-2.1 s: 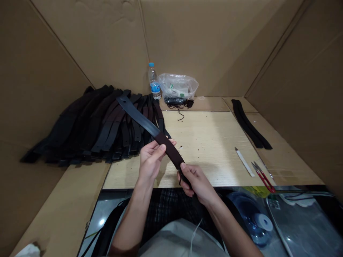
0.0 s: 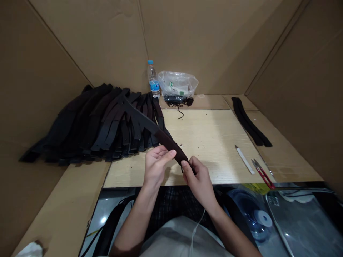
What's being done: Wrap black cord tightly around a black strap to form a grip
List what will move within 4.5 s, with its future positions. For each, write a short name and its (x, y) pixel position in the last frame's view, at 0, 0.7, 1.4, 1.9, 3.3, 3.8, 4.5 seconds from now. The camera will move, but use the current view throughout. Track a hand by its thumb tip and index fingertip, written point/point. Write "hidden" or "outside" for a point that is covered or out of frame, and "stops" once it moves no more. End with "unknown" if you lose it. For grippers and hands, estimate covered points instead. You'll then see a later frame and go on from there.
left hand: (178, 151)/(174, 148) (181, 155)/(180, 150) (183, 160)/(186, 155) (185, 162)/(182, 156) (169, 149)/(170, 145) (169, 148)/(168, 145) (174, 153)/(171, 149)

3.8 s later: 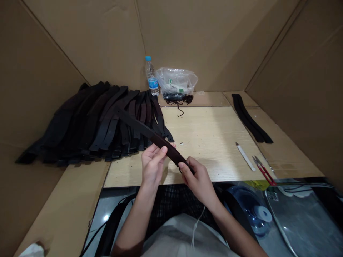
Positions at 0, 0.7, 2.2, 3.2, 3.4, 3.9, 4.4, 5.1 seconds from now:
left hand: (169, 147)/(168, 144) (175, 152)/(171, 148) (172, 147)/(168, 145) (177, 153)/(175, 150) (179, 155)/(179, 151) (180, 156)/(177, 152) (177, 153)/(173, 150) (176, 153)/(171, 152)
right hand: (179, 162)/(187, 174) (180, 160)/(187, 171) (177, 160)/(184, 170) (178, 158)/(183, 170) (178, 158)/(180, 173) (177, 160)/(178, 174) stops

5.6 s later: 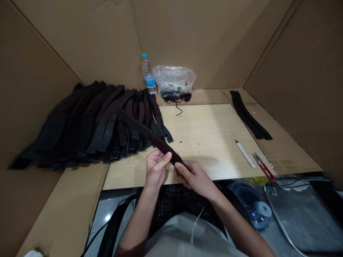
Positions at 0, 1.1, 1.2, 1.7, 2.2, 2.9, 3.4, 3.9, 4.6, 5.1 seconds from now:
black cord: (176, 160) (178, 160) (178, 160) (176, 168) (178, 161) (177, 159) (174, 163) stops
left hand: (175, 152)/(172, 152) (181, 159)/(179, 157) (179, 159)/(179, 155) (175, 161)/(174, 154) (169, 154)/(174, 141) (175, 161)/(174, 146) (172, 165)/(168, 141) (176, 161)/(173, 151) (175, 162)/(168, 139) (177, 166)/(174, 152)
right hand: (172, 163)/(176, 176) (174, 163)/(176, 176) (173, 163)/(175, 177) (175, 168)/(176, 180) (178, 159)/(175, 174) (179, 157)/(173, 175) (171, 163)/(171, 180) (169, 166)/(176, 175) (176, 159)/(173, 179) (174, 160)/(174, 182)

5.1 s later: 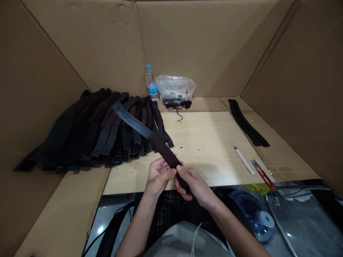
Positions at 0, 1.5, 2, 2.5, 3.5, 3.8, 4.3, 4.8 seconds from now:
curved black strap with cord-wrapped grip: (164, 150) (168, 147) (166, 160) (164, 166) (167, 177) (166, 179) (162, 171) (166, 165)
black cord: (176, 166) (177, 163) (179, 174) (178, 180) (186, 193) (184, 191) stops
left hand: (179, 170)/(175, 157) (177, 163)/(178, 154) (179, 175)/(177, 163) (173, 181)/(177, 166) (189, 200)/(187, 184) (186, 200)/(185, 186) (184, 196)/(184, 180) (184, 184)/(181, 177)
right hand: (176, 165)/(175, 186) (173, 159)/(171, 176) (174, 176)/(176, 185) (173, 185)/(178, 192) (189, 192)/(192, 192) (189, 195)/(184, 186) (187, 193)/(183, 185) (186, 192)/(187, 201)

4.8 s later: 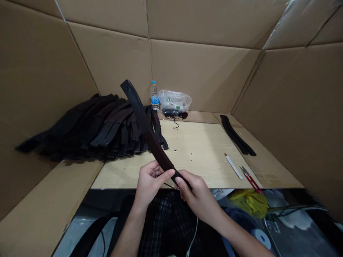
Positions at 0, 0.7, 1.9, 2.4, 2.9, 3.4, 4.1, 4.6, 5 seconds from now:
curved black strap with cord-wrapped grip: (159, 153) (169, 164) (157, 166) (156, 172) (157, 168) (165, 155) (174, 153) (179, 156) (179, 158)
black cord: (173, 177) (178, 186) (176, 184) (178, 186) (182, 177) (189, 169) (204, 191) (209, 194) (213, 195)
left hand: (174, 170)/(172, 166) (177, 182)/(181, 172) (179, 192)/(180, 178) (184, 197)/(184, 177) (188, 187)/(184, 168) (196, 178)/(196, 160) (208, 171)/(203, 160) (213, 174)/(207, 163) (214, 176)/(208, 165)
right hand: (175, 178)/(175, 189) (183, 183)/(177, 195) (179, 185)/(181, 203) (184, 184)/(183, 207) (191, 187)/(185, 182) (196, 165)/(204, 184) (223, 202)/(221, 196) (216, 207)/(216, 208) (216, 202)/(221, 209)

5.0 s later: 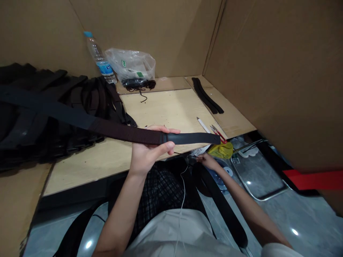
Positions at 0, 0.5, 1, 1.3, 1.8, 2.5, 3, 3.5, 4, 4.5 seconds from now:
curved black strap with cord-wrapped grip: (129, 133) (134, 135) (89, 151) (91, 154) (104, 155) (118, 150) (122, 153) (120, 160) (137, 145) (138, 151)
black cord: (188, 157) (218, 172) (149, 171) (132, 156) (141, 156) (152, 154) (155, 160) (154, 159) (162, 157) (162, 159)
left hand: (176, 142)/(169, 133) (176, 144)/(169, 134) (142, 155)/(137, 143) (139, 163)/(132, 148) (150, 162)/(145, 152) (164, 162)/(156, 149) (162, 167)/(160, 157) (161, 168)/(161, 154) (168, 162)/(170, 151) (170, 170)/(169, 159)
right hand: (194, 160)/(198, 164) (239, 183)/(239, 185) (171, 164)/(172, 141) (163, 155)/(162, 152) (164, 165)/(164, 159) (171, 157)/(172, 153) (165, 164)/(167, 176) (168, 165)/(168, 162) (171, 152)/(176, 172) (175, 156)/(183, 170)

